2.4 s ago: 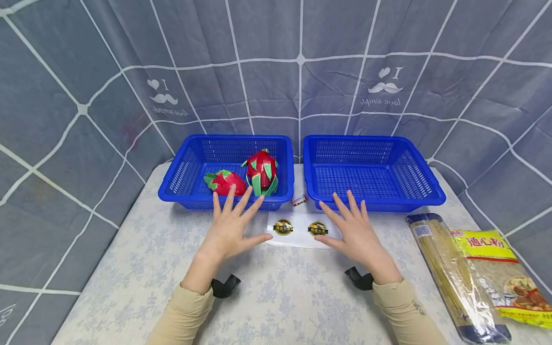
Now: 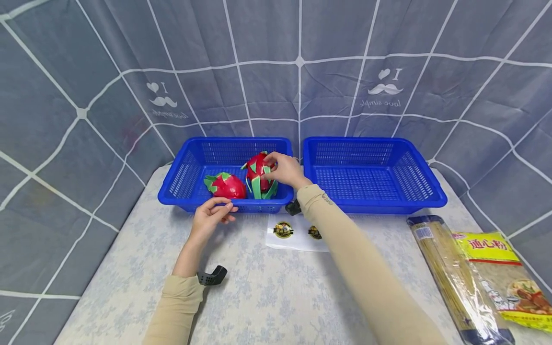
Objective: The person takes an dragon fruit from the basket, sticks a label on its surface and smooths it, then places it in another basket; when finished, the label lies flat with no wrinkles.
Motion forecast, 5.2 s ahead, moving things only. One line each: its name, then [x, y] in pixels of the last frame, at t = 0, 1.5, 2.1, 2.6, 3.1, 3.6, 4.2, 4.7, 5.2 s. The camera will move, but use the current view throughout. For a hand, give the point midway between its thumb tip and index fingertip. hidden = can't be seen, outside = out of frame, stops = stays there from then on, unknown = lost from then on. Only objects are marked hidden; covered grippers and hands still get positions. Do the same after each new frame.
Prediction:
dark red dragon fruit with long green leaves: [260, 172] [260, 172] [265, 157] [275, 150] [290, 206] [308, 251] [312, 265] [314, 262] [313, 268]
left hand: [228, 205] [228, 205] [228, 205] [235, 204] [244, 208] [282, 244] [289, 258] [290, 256] [293, 261]
right hand: [260, 171] [260, 171] [273, 158] [289, 158] [318, 202] [327, 236] [330, 251] [331, 250] [323, 262]

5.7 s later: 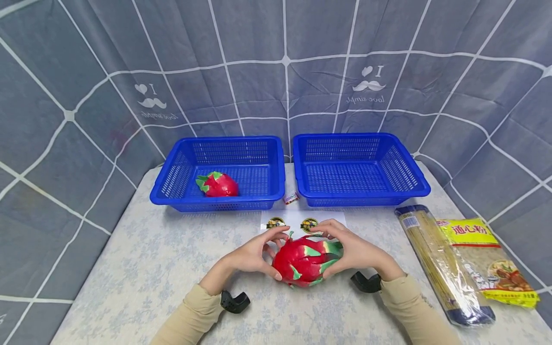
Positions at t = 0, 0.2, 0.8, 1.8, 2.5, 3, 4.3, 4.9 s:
round black and gold label: [276, 224] [276, 224] [276, 224] [276, 224] [277, 226] [279, 230] [288, 247] [288, 244]
left hand: [283, 253] [286, 255] [287, 262] [271, 228] [270, 229] [269, 233] [279, 241] [283, 240]
right hand: [313, 253] [315, 253] [315, 265] [314, 256] [310, 259] stops

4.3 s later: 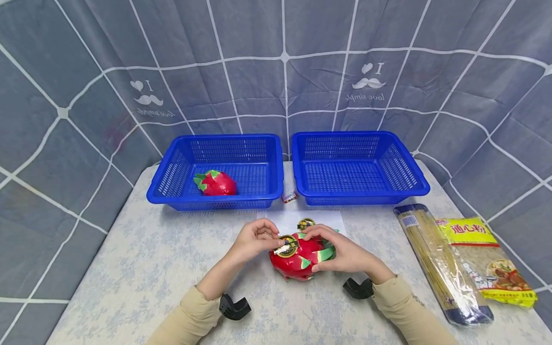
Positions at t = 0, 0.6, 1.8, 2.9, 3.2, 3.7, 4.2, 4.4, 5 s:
round black and gold label: [285, 246] [286, 244] [294, 258] [294, 255] [295, 257] [293, 254] [293, 250] stops
left hand: [277, 240] [281, 239] [293, 246] [293, 249] [298, 253] [296, 252] [293, 246] [295, 252] [289, 238]
right hand: [305, 255] [307, 256] [304, 260] [298, 248] [300, 254] [298, 259] [297, 249] stops

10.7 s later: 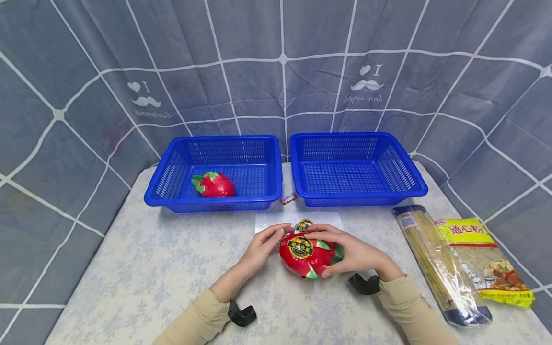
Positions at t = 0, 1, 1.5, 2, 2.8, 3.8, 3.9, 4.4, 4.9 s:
dark red dragon fruit with long green leaves: [309, 255] [333, 164] [329, 173] [331, 175] [338, 172] stops
round black and gold label: [300, 247] [326, 156] [325, 165] [329, 167] [333, 155] stops
left hand: [284, 229] [306, 198] [306, 199] [304, 203] [222, 155] [207, 165] [207, 167] [208, 170] [208, 172]
right hand: [311, 255] [333, 167] [329, 173] [326, 170] [293, 189] [273, 199] stops

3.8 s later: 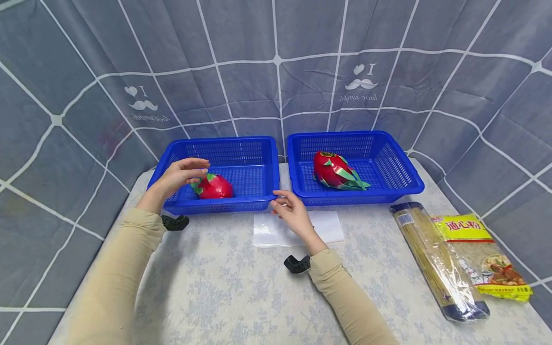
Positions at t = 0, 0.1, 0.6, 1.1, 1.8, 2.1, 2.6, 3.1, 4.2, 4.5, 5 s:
pinkish-red dragon fruit with short green leaves: [214, 187] [214, 187] [214, 187] [214, 188] [215, 189] [214, 179] [236, 177] [280, 234] [284, 253] [285, 250] [287, 258]
left hand: [204, 166] [204, 168] [206, 171] [206, 174] [203, 175] [199, 163] [215, 158] [268, 222] [276, 240] stops
right hand: [270, 198] [270, 199] [270, 199] [269, 199] [269, 199] [269, 200] [275, 193] [289, 228] [296, 243] [297, 246] [302, 240]

